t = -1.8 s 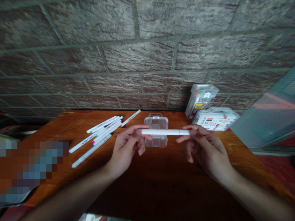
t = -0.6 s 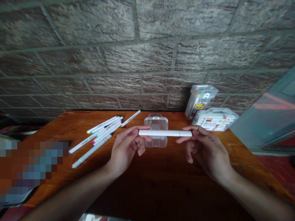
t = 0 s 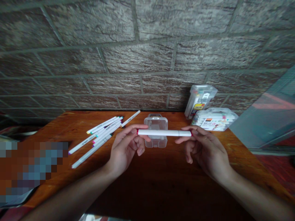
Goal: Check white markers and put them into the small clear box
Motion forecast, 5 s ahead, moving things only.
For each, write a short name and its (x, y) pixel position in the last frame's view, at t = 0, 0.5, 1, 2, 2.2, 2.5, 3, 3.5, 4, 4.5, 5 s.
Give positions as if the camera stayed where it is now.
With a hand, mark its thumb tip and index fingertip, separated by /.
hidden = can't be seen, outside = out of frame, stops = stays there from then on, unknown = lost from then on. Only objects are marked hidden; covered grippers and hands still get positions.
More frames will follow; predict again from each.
white marker with pink-red ends: (165, 133) (166, 133) (166, 138) stops
left hand: (138, 129)/(147, 127) (144, 130)/(149, 127) (154, 138)/(151, 137) (152, 141)/(151, 137) (154, 142)/(151, 139) (154, 141)/(151, 139) (151, 140)/(151, 137) (153, 140)/(151, 137) (153, 139)/(151, 136) stops
right hand: (191, 129)/(184, 130) (190, 129)/(184, 132) (179, 139)/(180, 138) (176, 143)/(180, 140) (176, 143)/(180, 139) (176, 143)/(180, 139) (177, 141)/(180, 139) (177, 142)/(180, 139) (180, 139)/(181, 139) stops

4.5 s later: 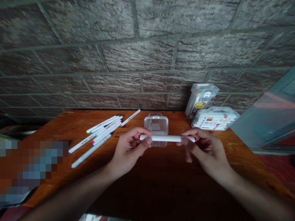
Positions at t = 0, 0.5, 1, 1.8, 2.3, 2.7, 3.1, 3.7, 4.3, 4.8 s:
left hand: (152, 138)/(151, 135) (151, 137)/(152, 134) (144, 132)/(151, 131) (142, 130)/(151, 128) stops
right hand: (181, 138)/(182, 138) (182, 137)/(182, 137) (187, 132)/(182, 132) (192, 130)/(183, 129) stops

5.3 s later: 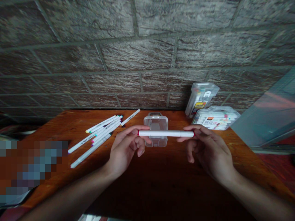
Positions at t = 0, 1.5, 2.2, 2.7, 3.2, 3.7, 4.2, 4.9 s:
left hand: (139, 130)/(149, 128) (152, 138)/(151, 135) (152, 137)/(151, 134) (154, 138)/(151, 135) (153, 138)/(151, 136) (155, 140)/(151, 137) (154, 139)/(151, 139) (148, 134)/(151, 133)
right hand: (193, 130)/(185, 130) (180, 138)/(181, 135) (182, 136)/(181, 136) (179, 138)/(180, 136) (180, 137)/(180, 138) (178, 141)/(178, 137) (179, 139)/(179, 138) (184, 135)/(182, 134)

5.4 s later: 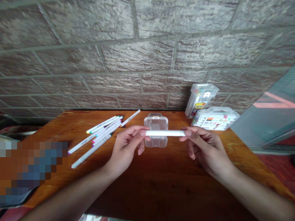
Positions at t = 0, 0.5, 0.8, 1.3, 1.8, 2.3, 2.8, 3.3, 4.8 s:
white marker with pink-red ends: (166, 133) (166, 131) (166, 131) (167, 131) (167, 131) (167, 131) (166, 131) (167, 131) (167, 140)
left hand: (145, 130)/(150, 129) (143, 128)/(149, 126) (143, 129)/(148, 126) (143, 128)/(148, 126) (142, 128)/(148, 126) (141, 127)/(148, 126) (140, 127)/(147, 126) (139, 126)/(147, 125) (153, 141)/(151, 138)
right hand: (186, 131)/(183, 133) (192, 128)/(186, 128) (193, 128)/(187, 129) (193, 128)/(187, 129) (193, 128)/(187, 128) (193, 128)/(188, 129) (194, 127)/(187, 128) (194, 129)/(188, 128) (177, 144)/(183, 139)

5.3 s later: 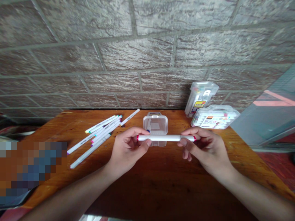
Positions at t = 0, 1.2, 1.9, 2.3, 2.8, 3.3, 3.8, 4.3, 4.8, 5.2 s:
white marker with pink-red ends: (166, 138) (165, 139) (165, 138) (166, 138) (166, 137) (165, 133) stops
left hand: (152, 140)/(150, 136) (151, 139)/(149, 137) (151, 140)/(149, 137) (152, 140)/(149, 137) (151, 136)/(150, 134) (143, 130)/(149, 128) (140, 128)/(147, 126) stops
right hand: (179, 140)/(181, 137) (177, 143)/(181, 139) (179, 140)/(181, 138) (178, 141)/(181, 138) (180, 138)/(181, 137) (187, 131)/(182, 131) (192, 128)/(183, 127) stops

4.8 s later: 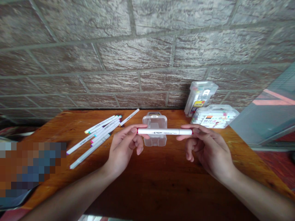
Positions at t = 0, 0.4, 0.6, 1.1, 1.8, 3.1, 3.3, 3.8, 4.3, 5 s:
white marker with pink-red ends: (165, 131) (165, 132) (165, 131) (165, 131) (166, 137) stops
left hand: (139, 128)/(147, 126) (139, 128)/(146, 126) (138, 128)/(147, 126) (139, 128)/(147, 126) (151, 138)/(150, 136) (154, 141)/(151, 136) (154, 142)/(151, 135) (153, 139)/(150, 136) (153, 139)/(150, 138) (149, 135)/(150, 135)
right hand: (192, 129)/(182, 126) (192, 128)/(182, 126) (192, 127)/(182, 126) (193, 127)/(184, 129) (179, 138)/(180, 137) (176, 141)/(177, 135) (176, 141)/(177, 135) (176, 142)/(176, 137) (177, 141)/(178, 138) (180, 137)/(178, 136)

